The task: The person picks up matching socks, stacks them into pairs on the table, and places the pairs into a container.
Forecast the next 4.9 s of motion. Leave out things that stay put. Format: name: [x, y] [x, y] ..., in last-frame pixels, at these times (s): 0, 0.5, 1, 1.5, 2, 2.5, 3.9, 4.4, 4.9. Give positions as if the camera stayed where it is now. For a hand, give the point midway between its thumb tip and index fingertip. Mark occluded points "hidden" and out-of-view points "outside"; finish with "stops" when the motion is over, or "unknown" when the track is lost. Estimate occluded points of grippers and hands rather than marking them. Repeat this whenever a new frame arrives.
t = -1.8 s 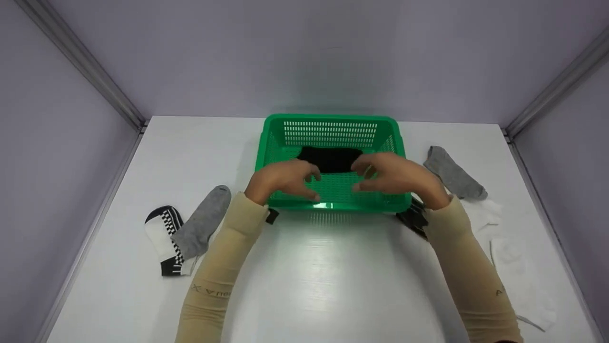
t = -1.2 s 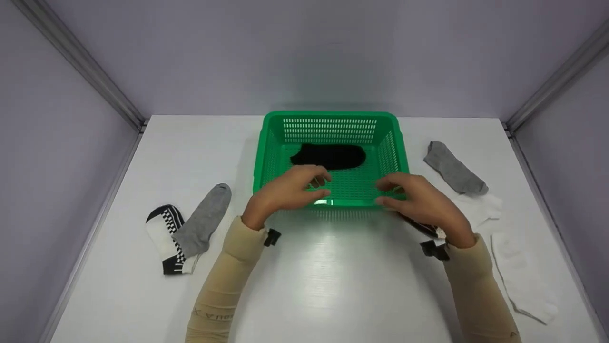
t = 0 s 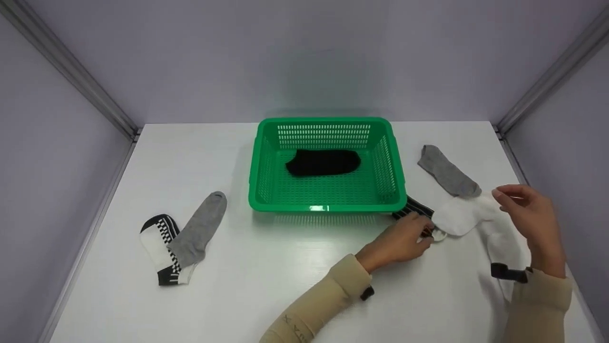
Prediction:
white ankle sock: [462, 216] [462, 216] [452, 216] [456, 223] [436, 241] [380, 255] [336, 258] stops
left hand: [430, 231] [437, 225] [438, 225] [435, 220] [412, 236] [360, 237] [324, 247] [313, 245] [300, 247]
right hand: [490, 191] [489, 193] [476, 201] [477, 206] [447, 219] [396, 237] [357, 248] [364, 244] [366, 244]

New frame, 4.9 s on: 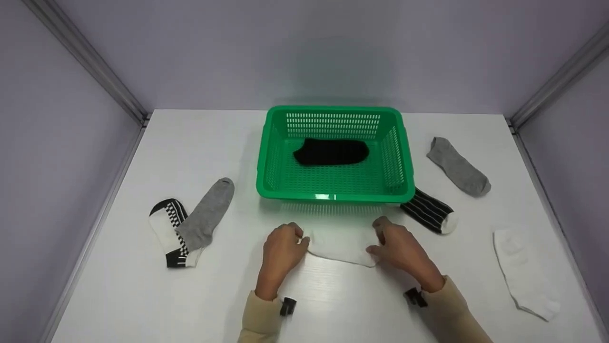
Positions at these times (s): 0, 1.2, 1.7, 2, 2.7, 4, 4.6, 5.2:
white ankle sock: [342, 245] [353, 230] [351, 231] [344, 230] [343, 239] stops
left hand: [306, 235] [342, 218] [343, 218] [333, 217] [311, 223] [328, 241] [325, 237] [323, 239]
right hand: [372, 235] [350, 222] [357, 215] [354, 227] [362, 239] [370, 246] [361, 242] [363, 243]

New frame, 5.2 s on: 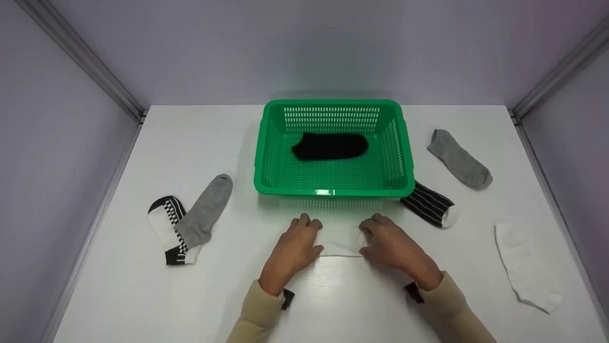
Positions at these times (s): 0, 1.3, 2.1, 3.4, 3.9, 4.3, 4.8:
white ankle sock: [341, 239] [318, 262] stops
white ankle sock: [527, 268] [527, 268] [511, 256] [486, 253] [423, 236] [372, 237] [344, 239]
left hand: [323, 234] [429, 230] [493, 233] [462, 236] [392, 224] [353, 223] [323, 223]
right hand: [362, 238] [498, 236] [512, 260] [497, 248] [441, 225] [393, 229] [368, 233]

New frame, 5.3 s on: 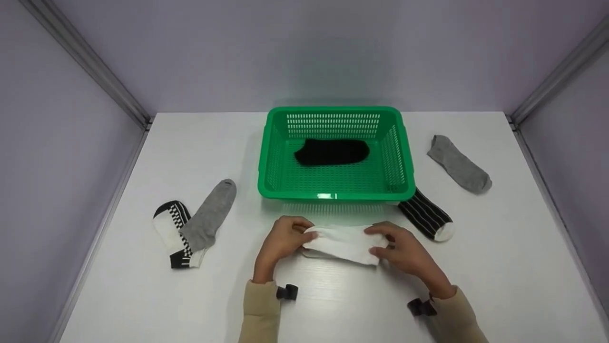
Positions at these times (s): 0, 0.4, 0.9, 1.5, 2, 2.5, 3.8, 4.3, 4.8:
white ankle sock: [343, 243] [341, 243] [341, 243] [345, 244] [341, 238] [346, 220] [352, 240] [361, 239] [373, 232]
left hand: [318, 230] [314, 227] [311, 222] [327, 242] [317, 239] [317, 210] [323, 224] [344, 226] [358, 221]
right hand: [367, 239] [367, 240] [371, 235] [367, 247] [368, 244] [381, 217] [381, 234] [381, 232] [372, 223]

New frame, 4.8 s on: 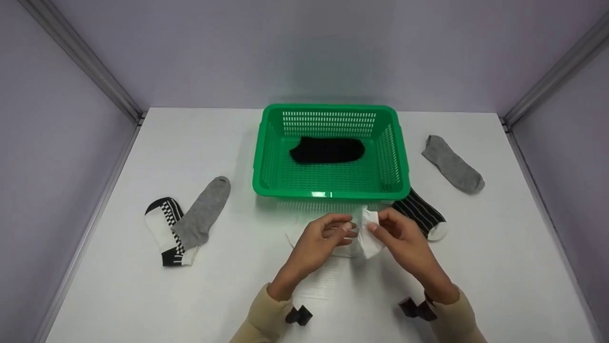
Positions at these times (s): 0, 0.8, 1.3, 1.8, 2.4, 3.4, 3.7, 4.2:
white ankle sock: [335, 250] [335, 250] [335, 250] [335, 250] [335, 250] [335, 250] [329, 245] [329, 239]
white ankle sock: [367, 232] [352, 234] [347, 232] [343, 226] [330, 231] stops
left hand: [353, 220] [350, 222] [340, 219] [321, 218] [303, 217] [299, 223] [303, 228] [302, 223]
right hand: [367, 222] [360, 217] [364, 223] [372, 217] [361, 235] [358, 238] [361, 231] [364, 232]

